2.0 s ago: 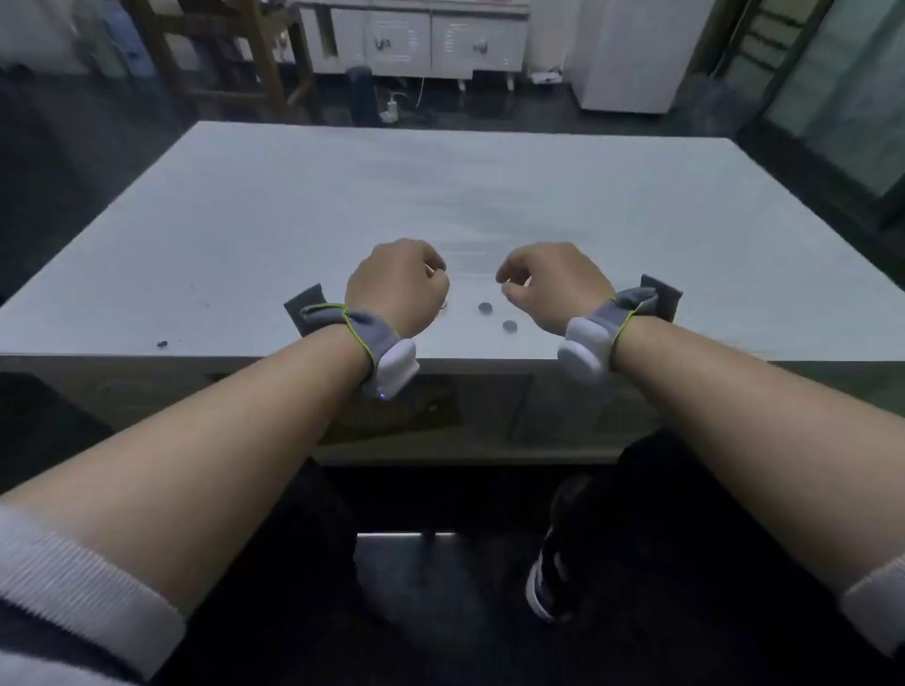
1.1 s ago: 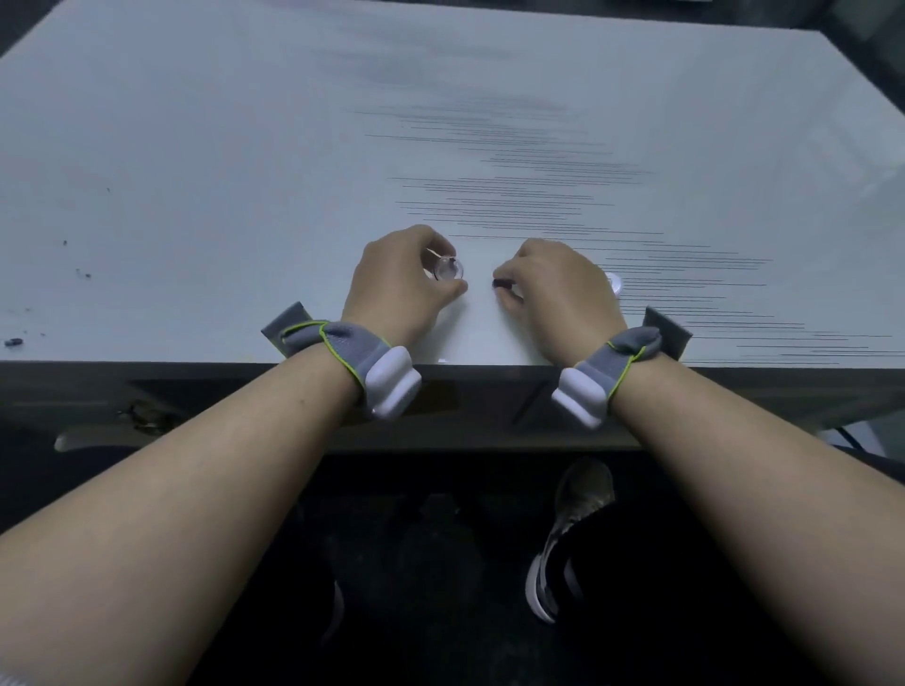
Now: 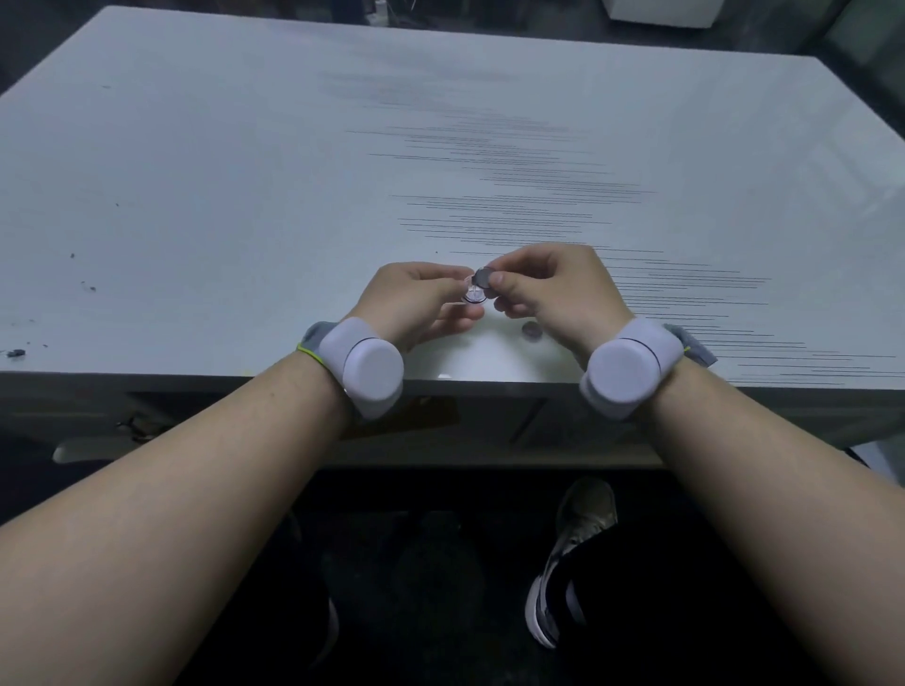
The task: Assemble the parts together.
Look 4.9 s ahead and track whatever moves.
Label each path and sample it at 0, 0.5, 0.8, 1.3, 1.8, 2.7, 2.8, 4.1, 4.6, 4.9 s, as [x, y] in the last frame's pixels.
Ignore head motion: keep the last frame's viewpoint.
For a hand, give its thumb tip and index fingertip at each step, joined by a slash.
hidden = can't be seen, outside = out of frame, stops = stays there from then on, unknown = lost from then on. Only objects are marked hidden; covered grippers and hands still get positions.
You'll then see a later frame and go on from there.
round LED candle base: [474, 294] [483, 296] [484, 301] [486, 299] [489, 303] [496, 305] [496, 307] [531, 311] [540, 312] [532, 311]
silver button battery: [484, 279] [484, 292] [487, 297] [488, 299] [490, 303] hidden hidden hidden hidden hidden
silver button battery: [532, 331] [532, 331] [532, 331] [532, 331] [530, 323] [503, 294] [501, 299] [531, 311] [540, 309] [532, 307]
clear plastic LED candle top: [615, 302] [615, 302] [615, 302] [615, 302] [615, 302] [615, 302] [615, 302] [615, 302] [607, 298] [551, 280]
left hand: [470, 291]/[472, 282] [478, 293]/[481, 286] [484, 297]/[486, 291] [484, 300]/[484, 293] [483, 304]/[483, 296] [506, 302]/[498, 296] [507, 304]/[499, 298] [534, 311]/[527, 304] [531, 308]/[536, 303] [526, 312]/[528, 305]
right hand: [492, 276]/[486, 281] [487, 284]/[486, 289] [485, 288]/[496, 294] [526, 288]/[521, 284] [529, 322]/[522, 315] [510, 289]/[508, 297] [507, 296]/[510, 302] [612, 278]/[592, 259] [607, 292]/[597, 286] [553, 290]/[546, 269]

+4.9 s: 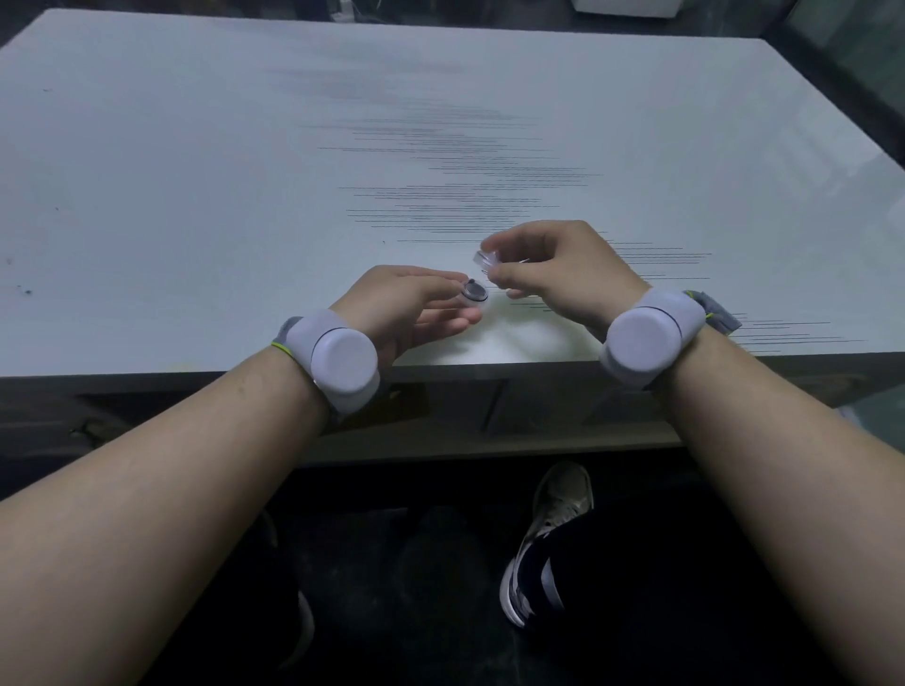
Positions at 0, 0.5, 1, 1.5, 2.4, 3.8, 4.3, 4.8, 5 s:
round LED candle base: [474, 294] [466, 275] stops
clear plastic LED candle top: [486, 262] [473, 264] [470, 260] [472, 264] stops
left hand: [466, 295]/[470, 288] [462, 280]/[471, 270] [461, 270]/[475, 257] [457, 273]/[467, 261] [455, 267]/[469, 268] [458, 266]/[473, 276] [456, 267]/[469, 282] [459, 263]/[476, 274] [461, 270]/[476, 272]
right hand: [491, 271]/[486, 252] [483, 276]/[475, 254] [476, 269]/[466, 242] [476, 273]/[467, 253] [476, 282]/[466, 246] [470, 283]/[463, 269] [470, 291]/[465, 269] [468, 282]/[466, 269] [460, 275]/[469, 274]

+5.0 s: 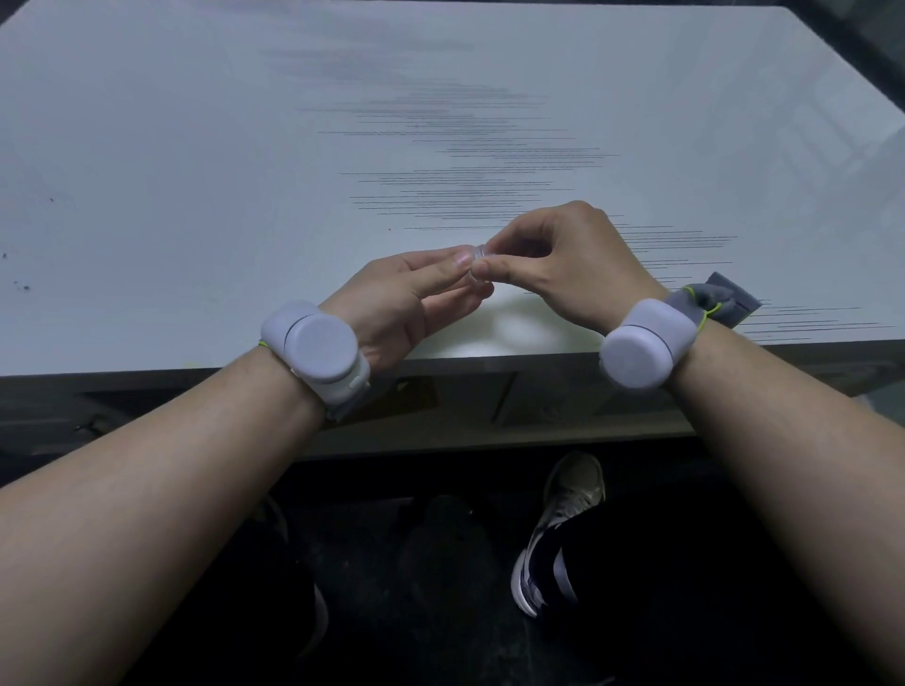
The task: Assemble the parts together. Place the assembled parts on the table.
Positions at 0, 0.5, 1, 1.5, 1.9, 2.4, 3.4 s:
round LED candle base: [474, 265] [471, 257] [464, 252] [465, 253] [466, 253] [469, 248] [469, 296]
clear plastic LED candle top: [481, 256] [477, 248] [470, 245] [474, 248] [474, 247] [476, 242] [469, 290]
left hand: [472, 258]/[488, 260] [467, 246]/[484, 254] [456, 233]/[482, 249] [457, 235]/[484, 252] [456, 234]/[486, 253] [459, 233]/[480, 245] [475, 310]/[451, 258]
right hand: [472, 263]/[480, 262] [477, 263]/[469, 233] [467, 258]/[463, 229] [464, 259]/[462, 238] [465, 261]/[461, 241] [465, 257]/[466, 241] [459, 312]/[456, 268]

